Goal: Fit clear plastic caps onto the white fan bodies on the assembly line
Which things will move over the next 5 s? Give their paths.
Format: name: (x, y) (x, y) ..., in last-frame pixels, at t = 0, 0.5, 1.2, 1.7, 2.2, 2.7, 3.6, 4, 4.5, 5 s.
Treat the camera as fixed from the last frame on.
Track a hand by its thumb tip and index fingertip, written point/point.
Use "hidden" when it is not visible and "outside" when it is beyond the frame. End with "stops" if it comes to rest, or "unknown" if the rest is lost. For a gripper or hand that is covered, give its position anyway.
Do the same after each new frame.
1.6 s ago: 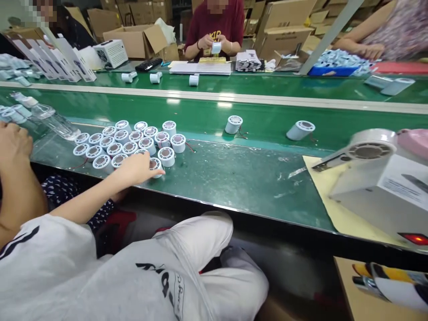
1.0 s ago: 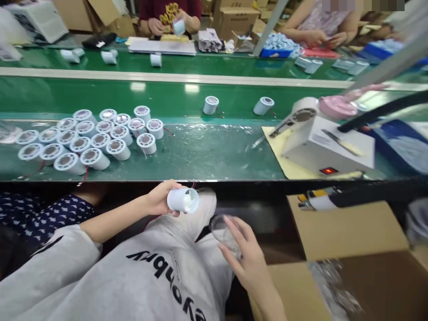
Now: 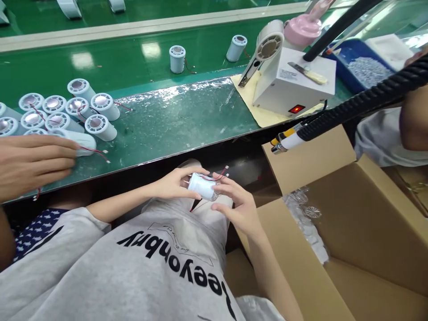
white cylindrical fan body: (203, 186) (205, 193) (204, 195) (240, 170) (259, 156) (258, 159) (257, 156) (260, 153) (257, 154) (240, 186)
clear plastic cap: (214, 190) (218, 198) (217, 198) (244, 180) (261, 167) (255, 168) (255, 165) (258, 162) (256, 164) (253, 196)
left hand: (202, 200)/(211, 176) (200, 211)/(217, 182) (198, 212)/(216, 184) (238, 176)/(245, 157) (258, 160)/(259, 147) (268, 158)/(263, 150) (265, 155)/(262, 144) (269, 155)/(266, 141) (261, 157)/(260, 142) (226, 199)/(239, 170)
right hand: (210, 199)/(212, 191) (212, 207)/(215, 188) (221, 196)/(214, 187) (251, 181)/(246, 175) (265, 169)/(259, 164) (267, 170)/(254, 164) (264, 168)/(256, 163) (266, 165)/(259, 160) (265, 165)/(257, 158) (248, 200)/(251, 183)

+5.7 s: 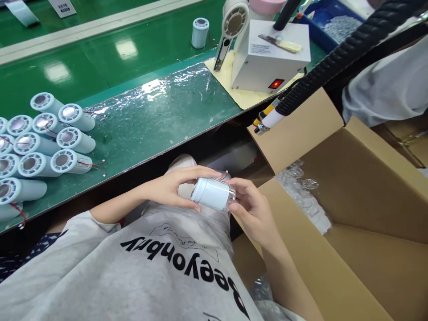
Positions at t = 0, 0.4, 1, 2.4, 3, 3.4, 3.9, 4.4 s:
white cylindrical fan body: (211, 193) (208, 196) (206, 198) hidden (113, 53) stops
white cylindrical fan body: (70, 162) (70, 162) (70, 162) (70, 162) (70, 162) (67, 169) (173, 181) (189, 179)
clear plastic cap: (227, 197) (223, 200) (221, 201) hidden (116, 61) stops
clear plastic cap: hidden hidden hidden (305, 163) (265, 165) (236, 166) (197, 168) (206, 178)
left hand: (201, 213)/(228, 177) (199, 215)/(224, 181) (199, 216)/(218, 187) unknown
right hand: (227, 200)/(224, 184) (230, 190)/(220, 190) (221, 179)/(209, 210) (299, 148)/(297, 150) unknown

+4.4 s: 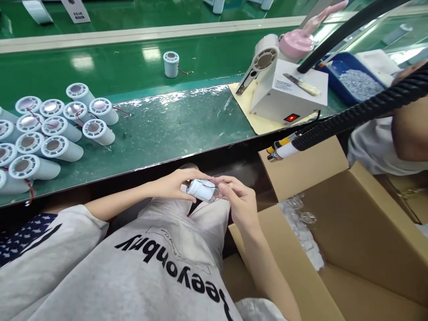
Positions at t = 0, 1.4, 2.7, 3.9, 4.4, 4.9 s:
white cylindrical fan body: (201, 189) (205, 197) (208, 199) (180, 64) stops
white cylindrical fan body: hidden hidden hidden hidden (93, 152) (108, 151)
clear plastic cap: (215, 192) (217, 202) (216, 207) (179, 72) stops
left hand: (200, 205)/(212, 181) (198, 212)/(217, 185) (199, 210)/(217, 182) (168, 76)/(154, 60) (103, 140)/(79, 154) (100, 137)/(108, 141)
right hand: (216, 183)/(215, 197) (219, 196)/(214, 190) (211, 214)/(209, 192) unknown

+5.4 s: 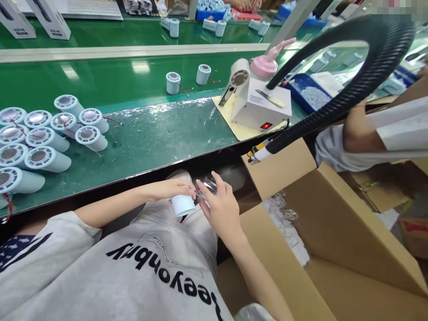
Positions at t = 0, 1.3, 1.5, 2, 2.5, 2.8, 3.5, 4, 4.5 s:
white cylindrical fan body: (183, 202) (188, 194) (190, 200) (193, 197) (192, 203) (215, 182) (247, 166) (233, 194) (219, 208)
clear plastic cap: (207, 188) (199, 202) (201, 204) (202, 201) (203, 208) (222, 191) (250, 173) (243, 201) (231, 213)
left hand: (198, 195)/(193, 199) (193, 210)/(197, 190) (189, 214)/(198, 194) (191, 209)/(200, 188) (186, 222)/(204, 192) (210, 193)/(217, 171) (250, 164)/(246, 159) (207, 212)/(228, 184) (197, 227)/(224, 196)
right hand: (204, 195)/(196, 185) (198, 199)/(198, 207) (203, 199)/(208, 211) (197, 211)/(198, 200) (197, 220)/(203, 200) (215, 198)/(223, 186) (242, 174)/(243, 169) (220, 211)/(228, 196) (220, 223)/(223, 202)

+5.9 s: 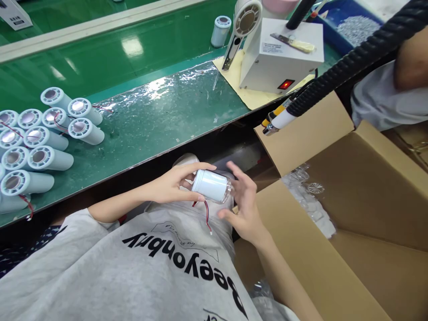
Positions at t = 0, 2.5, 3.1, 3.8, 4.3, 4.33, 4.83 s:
white cylindrical fan body: (210, 185) (185, 44) stops
white cylindrical fan body: (86, 131) (148, 152) (191, 179) (200, 179) (202, 187) stops
clear plastic cap: (225, 190) (189, 45) stops
left hand: (207, 203)/(219, 170) (147, 148)/(152, 148) (201, 184)/(204, 176) (200, 192)/(209, 166) (199, 203)/(216, 175) stops

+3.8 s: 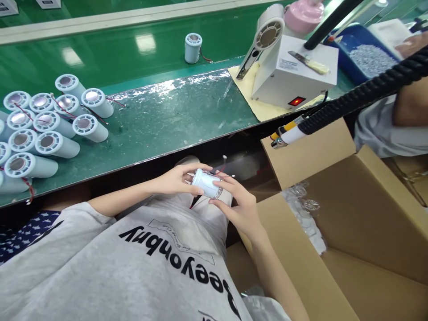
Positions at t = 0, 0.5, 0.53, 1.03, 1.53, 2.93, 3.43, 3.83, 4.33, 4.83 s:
white cylindrical fan body: (207, 183) (208, 190) (208, 190) (209, 190) (209, 189) outside outside outside hidden hidden
white cylindrical fan body: hidden hidden hidden hidden hidden hidden hidden (92, 157) (113, 149) (171, 185)
clear plastic cap: (218, 189) (222, 194) (222, 194) (222, 195) (221, 196) (1, 169) hidden hidden hidden hidden
clear plastic cap: hidden hidden hidden hidden hidden hidden hidden hidden (183, 195) (198, 176)
left hand: (203, 196)/(215, 170) (202, 206)/(222, 180) (202, 206)/(222, 180) (201, 205)/(221, 180) (200, 205)/(220, 179) (15, 174)/outside unknown
right hand: (208, 198)/(211, 185) (213, 204)/(218, 185) (214, 204)/(218, 185) (222, 193)/(218, 184) (226, 182)/(215, 187) unknown

